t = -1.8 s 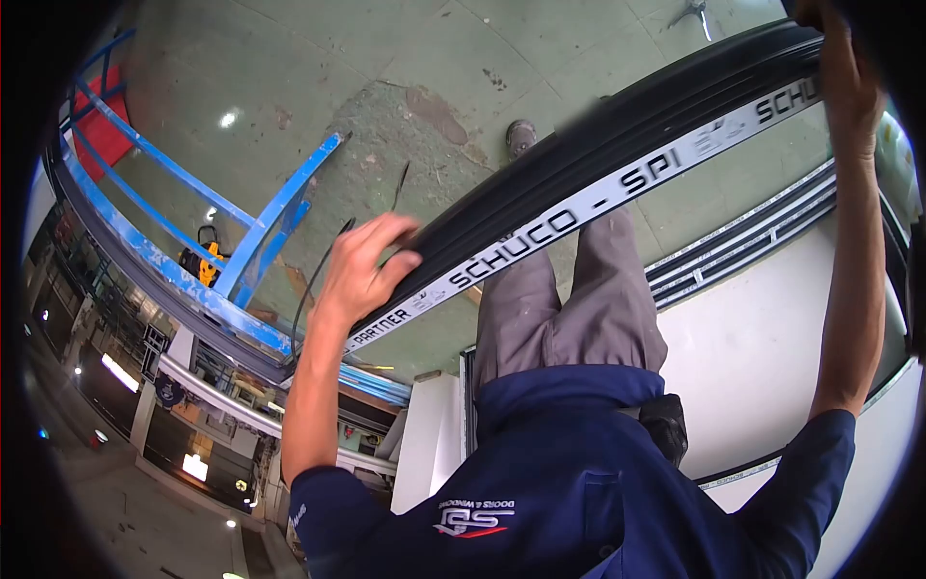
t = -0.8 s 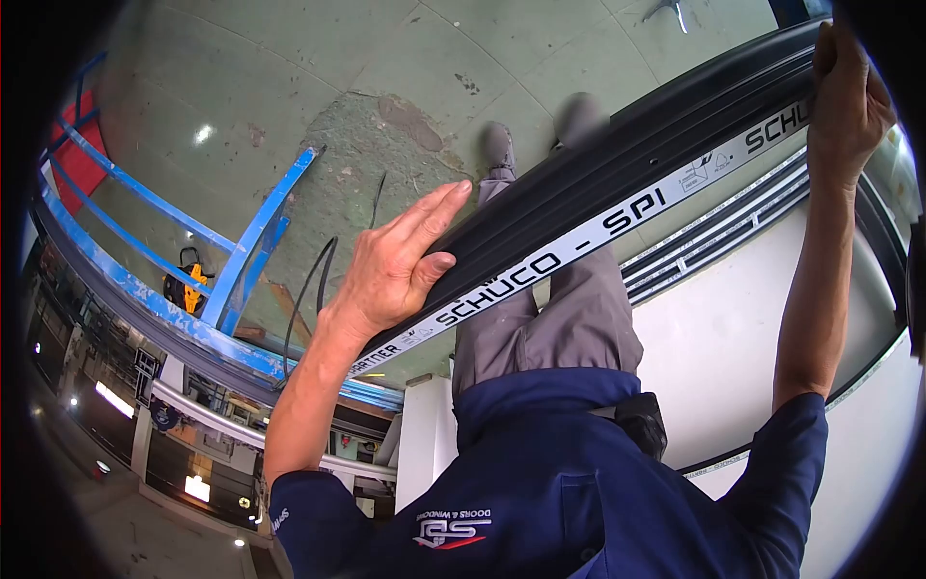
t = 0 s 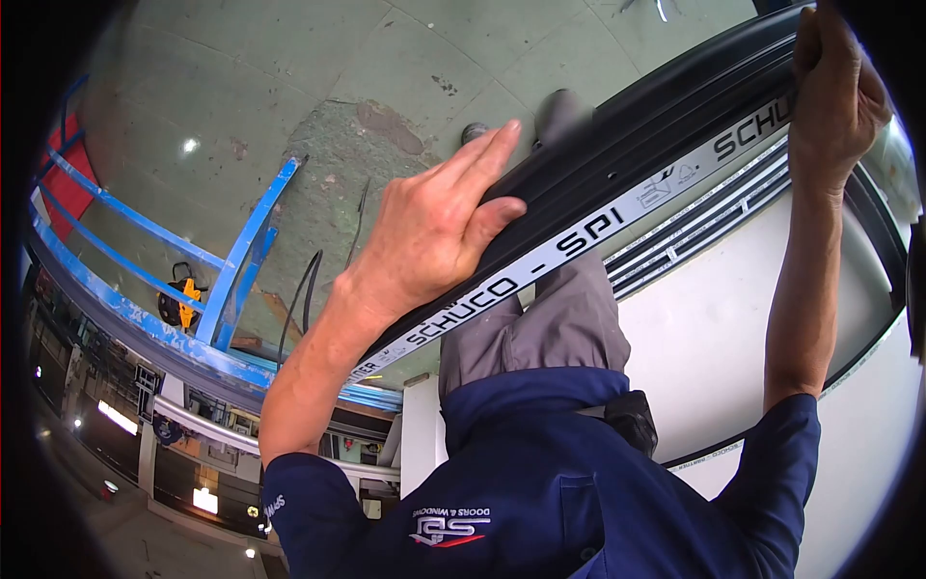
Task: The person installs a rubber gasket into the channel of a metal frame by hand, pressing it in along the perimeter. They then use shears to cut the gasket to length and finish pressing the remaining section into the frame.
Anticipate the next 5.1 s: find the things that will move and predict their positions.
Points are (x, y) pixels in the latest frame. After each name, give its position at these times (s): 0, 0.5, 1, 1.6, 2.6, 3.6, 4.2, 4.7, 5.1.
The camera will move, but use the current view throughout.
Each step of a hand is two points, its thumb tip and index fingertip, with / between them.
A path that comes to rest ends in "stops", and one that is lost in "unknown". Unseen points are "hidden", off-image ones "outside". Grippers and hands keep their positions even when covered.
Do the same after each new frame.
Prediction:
black rubber gasket strip: (477, 217) (560, 175) (733, 129) (598, 177) (376, 295) (343, 318) stops
left hand: (525, 206)/(517, 127) (611, 134)/(590, 76) (764, 76)/(746, 45) (585, 100)/(550, 62) (308, 382)/(316, 403) (307, 381)/(314, 385) stops

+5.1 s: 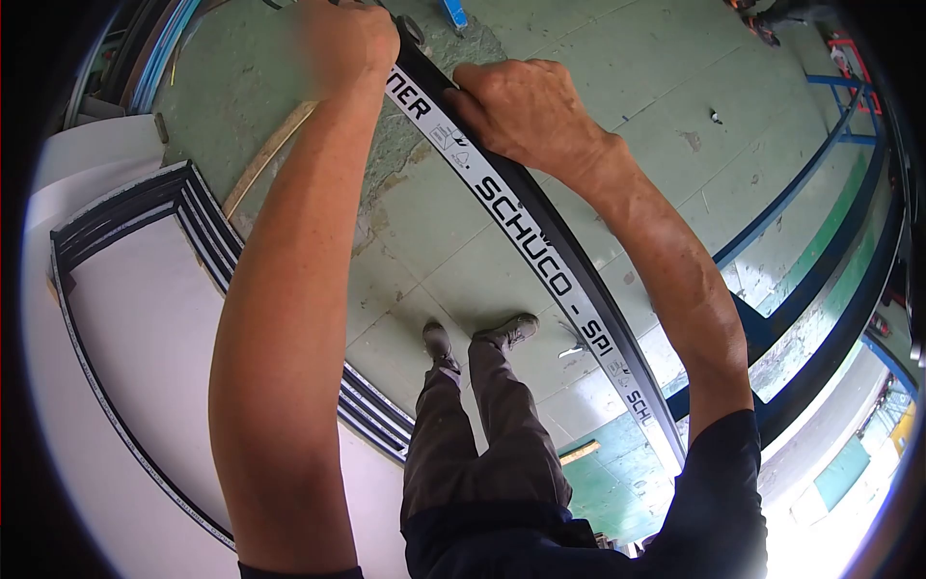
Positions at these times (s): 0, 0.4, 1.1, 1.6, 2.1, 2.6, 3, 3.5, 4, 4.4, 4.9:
black rubber gasket strip: (431, 81) (426, 80) (451, 104) (476, 133) (499, 159) (496, 163) (495, 163) (497, 181) (509, 197) stops
left hand: (344, 3)/(311, 8) (345, 5)/(312, 8) (347, 7)/(307, 8) (343, 4)/(312, 7) (340, 4)/(307, 7) (340, 4)/(308, 12) (328, 5)/(310, 13) (323, 9)/(315, 10) (328, 13)/(323, 17) (311, 15)/(310, 17) (309, 18)/(308, 20)
right hand: (459, 95)/(481, 100) (455, 90)/(470, 91) (492, 135)/(514, 137) (519, 174)/(545, 177) (558, 233)/(585, 235) (586, 270)/(610, 273) (596, 285)/(619, 287) (613, 321)/(635, 324) (633, 355)/(652, 357) (640, 378)/(660, 375) (648, 397)/(669, 397)

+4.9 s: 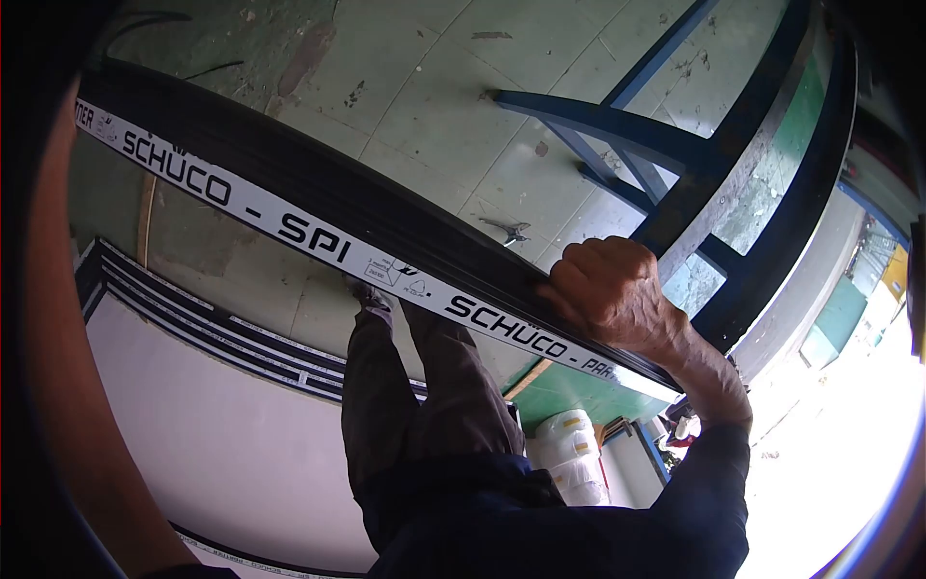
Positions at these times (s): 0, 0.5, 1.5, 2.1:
black rubber gasket strip: (210, 123) (213, 128) (527, 204) (174, 117)
right hand: (536, 292)/(570, 284) (630, 342)/(647, 332) (692, 351)/(680, 355) (679, 353)/(674, 348)

